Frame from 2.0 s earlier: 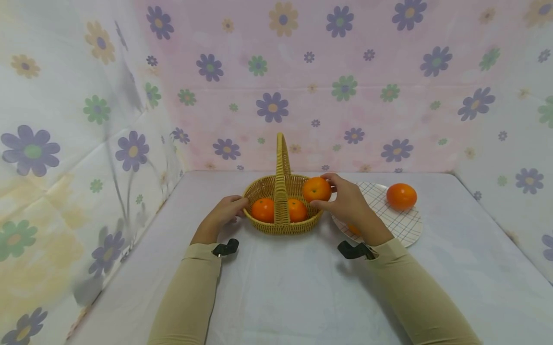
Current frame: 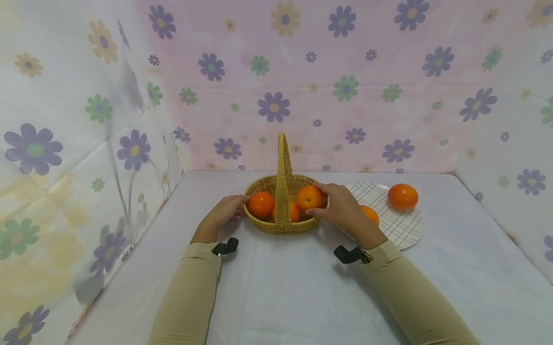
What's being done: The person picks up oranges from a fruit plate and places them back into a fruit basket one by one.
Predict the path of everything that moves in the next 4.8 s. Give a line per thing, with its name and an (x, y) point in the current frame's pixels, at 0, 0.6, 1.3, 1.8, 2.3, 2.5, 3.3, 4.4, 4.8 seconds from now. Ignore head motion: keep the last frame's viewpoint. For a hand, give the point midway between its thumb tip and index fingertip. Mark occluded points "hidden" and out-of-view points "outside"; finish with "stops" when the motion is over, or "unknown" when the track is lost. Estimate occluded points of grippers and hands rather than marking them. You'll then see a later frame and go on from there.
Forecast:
orange: (310, 199) (310, 201) (309, 204) (305, 209) stops
orange: (261, 205) (261, 204) (260, 203) (263, 198) (263, 197) (264, 195) (282, 194) stops
orange: (287, 213) (285, 213) (283, 213) (276, 213) (272, 213) stops
right hand: (304, 199) (304, 199) (304, 201) (301, 205) (299, 205) (298, 206) (298, 205) (314, 193) (327, 191)

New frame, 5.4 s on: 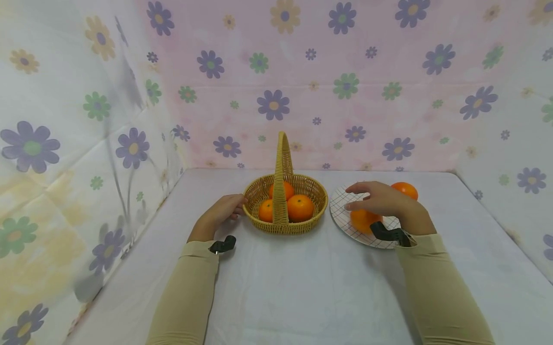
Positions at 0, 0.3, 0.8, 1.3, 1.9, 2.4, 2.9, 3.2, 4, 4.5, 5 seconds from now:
orange: (365, 219) (363, 219) (359, 215) (357, 211) (356, 210) (356, 208) (353, 203) (351, 201) (348, 195) (341, 193) (338, 188)
right hand: (339, 200) (343, 211) (340, 207) (346, 203) (343, 211) (346, 207) (344, 200) (344, 198) (341, 192) (334, 187) (330, 182)

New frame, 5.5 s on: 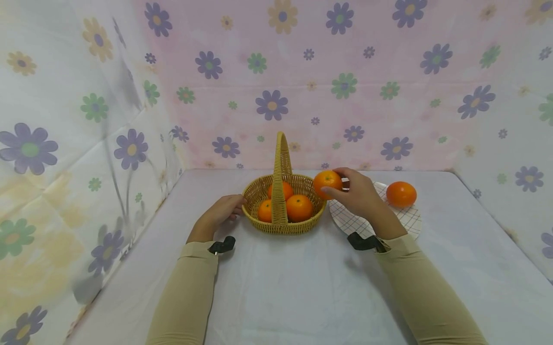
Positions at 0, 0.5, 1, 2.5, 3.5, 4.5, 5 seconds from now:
orange: (299, 208) (299, 208) (295, 209) (281, 211) stops
orange: (327, 185) (320, 187) (314, 191) (308, 202) stops
orange: (270, 211) (270, 211) (264, 210) (259, 199) stops
right hand: (321, 180) (313, 184) (308, 188) (302, 199) (301, 199) (305, 195) (316, 187)

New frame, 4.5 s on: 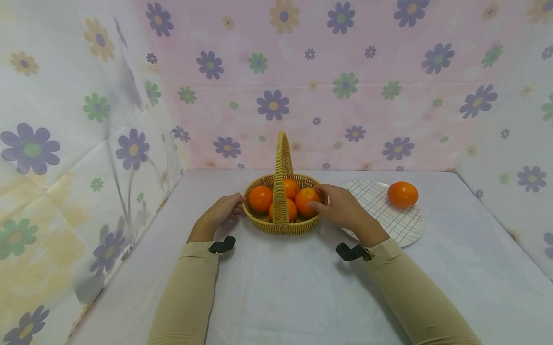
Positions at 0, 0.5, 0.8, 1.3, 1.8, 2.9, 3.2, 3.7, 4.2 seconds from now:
right hand: (306, 195) (317, 187) (326, 184) (339, 178) (350, 175) (374, 174) (378, 175) (387, 178) (392, 185)

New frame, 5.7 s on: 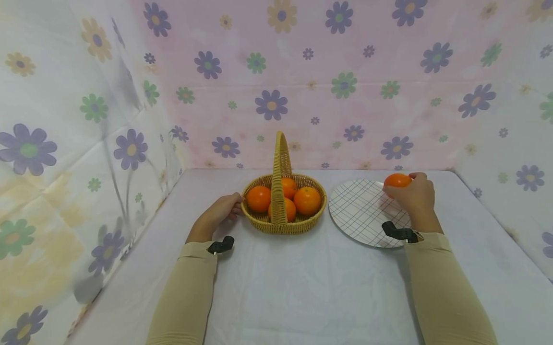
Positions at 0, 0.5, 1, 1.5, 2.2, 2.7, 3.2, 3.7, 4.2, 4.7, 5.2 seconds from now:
orange: (398, 185) (396, 176) (391, 172) (385, 171) (370, 168) (355, 169) (337, 176) (323, 180) (313, 182) (300, 183) (290, 185)
right hand: (394, 183) (391, 171) (385, 166) (380, 169) (363, 166) (347, 168) (330, 175) (318, 179) (310, 182) (296, 183) (285, 185)

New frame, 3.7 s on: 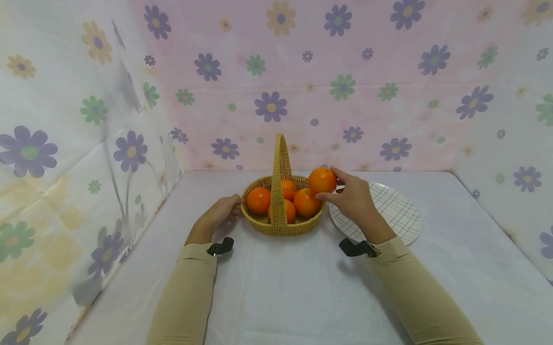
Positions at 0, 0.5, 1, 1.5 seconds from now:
orange: (322, 181) (313, 183) (299, 184) (290, 187)
right hand: (318, 180) (309, 183) (296, 184) (285, 186)

